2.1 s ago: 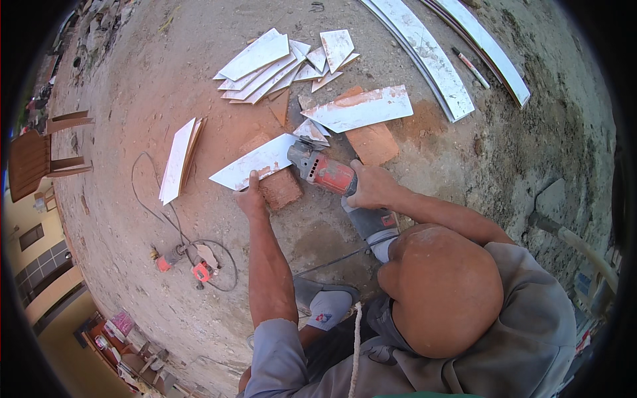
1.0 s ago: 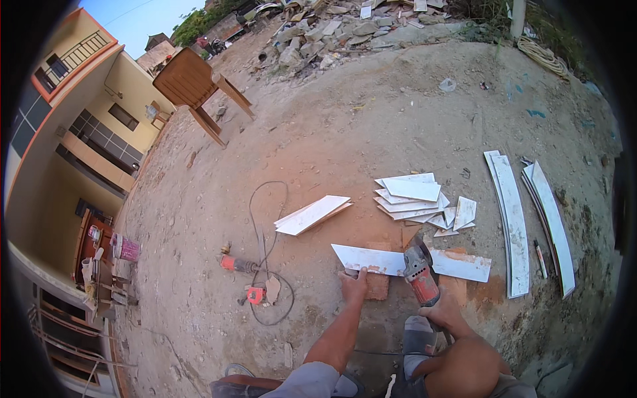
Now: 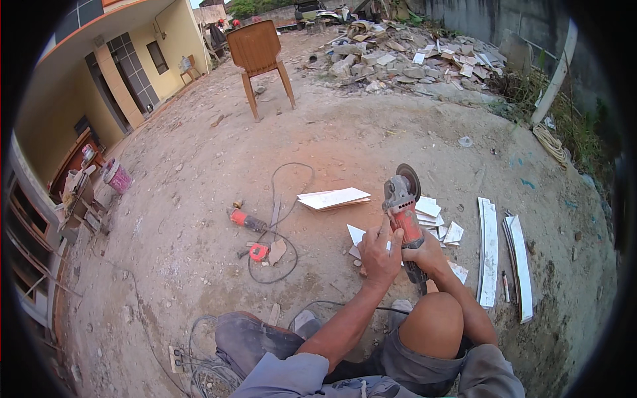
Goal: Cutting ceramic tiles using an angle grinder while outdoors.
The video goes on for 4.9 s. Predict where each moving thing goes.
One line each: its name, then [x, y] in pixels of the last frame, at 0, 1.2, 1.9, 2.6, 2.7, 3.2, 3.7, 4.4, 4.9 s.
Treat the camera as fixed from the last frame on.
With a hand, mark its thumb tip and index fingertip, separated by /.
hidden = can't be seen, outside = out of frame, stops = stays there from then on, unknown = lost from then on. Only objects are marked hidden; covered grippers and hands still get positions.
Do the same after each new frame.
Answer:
red and black angle grinder: [406, 221] [464, 181] [492, 205] [498, 214] [494, 212] [477, 210] [478, 211] [474, 212] [469, 214]
white trapezoid tile with two angled ends: [358, 237] [358, 237] [358, 237] [378, 248] [378, 249] [379, 249] [348, 211] [334, 199] [333, 201]
left hand: [401, 234]/[386, 217] [386, 255]/[374, 248] [325, 285]/[316, 287] [385, 269]/[388, 241] [386, 271]/[390, 243] [387, 266]/[389, 244] [359, 223]/[357, 203] [344, 212]/[339, 192] [334, 211]/[340, 192]
right hand: [400, 252]/[406, 235] [451, 200]/[455, 197] [480, 209]/[481, 211] [488, 225]/[490, 226] [485, 222]/[487, 225] [469, 223]/[475, 226] [471, 226]/[476, 230] [466, 228]/[473, 230] [461, 231]/[469, 231]

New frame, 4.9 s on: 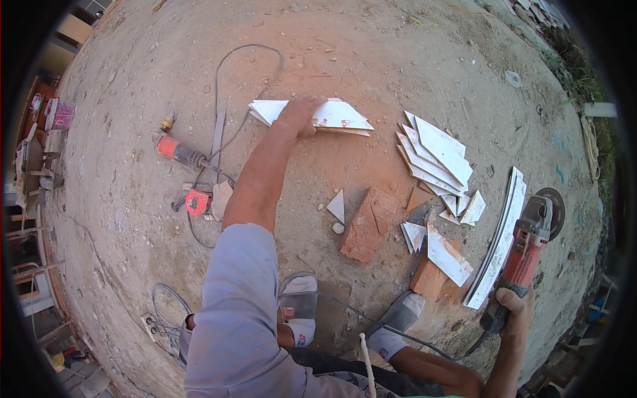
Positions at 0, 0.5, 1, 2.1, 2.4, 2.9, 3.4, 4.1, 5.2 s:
red and black angle grinder: [522, 261] [522, 255] [455, 238] [98, 257] [90, 259] [85, 271] [85, 261] [82, 234] [91, 294]
white tile piece with one angled end: [448, 257] [448, 257] hidden [444, 234] [441, 156] [443, 151] stops
small triangular tile offcuts: [413, 236] [413, 236] [413, 236] [413, 236] [413, 236] [401, 225] [397, 226] [491, 185] [491, 185]
left hand: [310, 129]/[323, 98] [329, 153]/[321, 111] [463, 275]/[464, 256] [76, 256]/[112, 239] [71, 261]/[101, 242] [69, 271]/[91, 252] [71, 258]/[89, 233] [60, 236]/[76, 196] [57, 295]/[59, 273]
right hand: [502, 294]/[507, 275] [503, 284]/[506, 270] [434, 285]/[462, 248] [450, 258]/[459, 233] [453, 183]/[459, 161] [403, 231]/[407, 219] [400, 243]/[403, 226] [473, 272]/[477, 255] [479, 248]/[502, 243]

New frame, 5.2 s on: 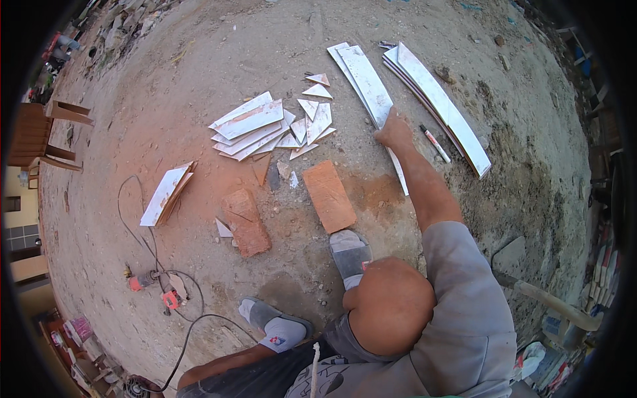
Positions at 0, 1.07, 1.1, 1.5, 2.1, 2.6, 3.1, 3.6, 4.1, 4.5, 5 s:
red and black angle grinder: [139, 386] outside outside outside outside outside outside outside outside outside outside
stack of long white tile strips: [377, 107] [380, 112] [382, 112] [364, 133] [223, 267] [222, 282] [226, 284] [233, 295] stops
long white tile strip: [380, 104] [384, 108] [385, 109] [366, 135] [211, 294] [211, 302] [214, 303] [214, 277] [265, 233] [263, 233] [250, 330]
left hand: [120, 395]/[116, 383] outside outside outside outside outside outside outside outside outside/[141, 396] outside
right hand: [379, 135]/[398, 107] [384, 127]/[397, 97] [384, 127]/[395, 99] [394, 160]/[402, 124] [258, 243]/[232, 216] [249, 277]/[231, 249] [250, 277]/[233, 250] [270, 240]/[244, 213] [311, 204]/[285, 181] [296, 200]/[279, 175] [245, 221]/[222, 200]

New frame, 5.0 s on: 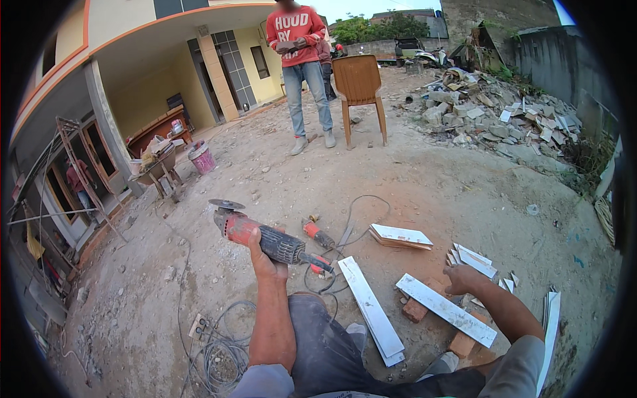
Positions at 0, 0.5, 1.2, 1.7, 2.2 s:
red and black angle grinder: [259, 237] [294, 219] [413, 241] [456, 246] [456, 273]
left hand: [253, 229]/[265, 227] [311, 225]/[310, 215] [424, 272]/[414, 252] [431, 287]/[426, 246] [445, 328]/[438, 313]
right hand: [449, 291]/[448, 273] [387, 265]/[391, 229] [397, 277]/[417, 251] [435, 280]/[445, 250] [462, 275]/[459, 261]

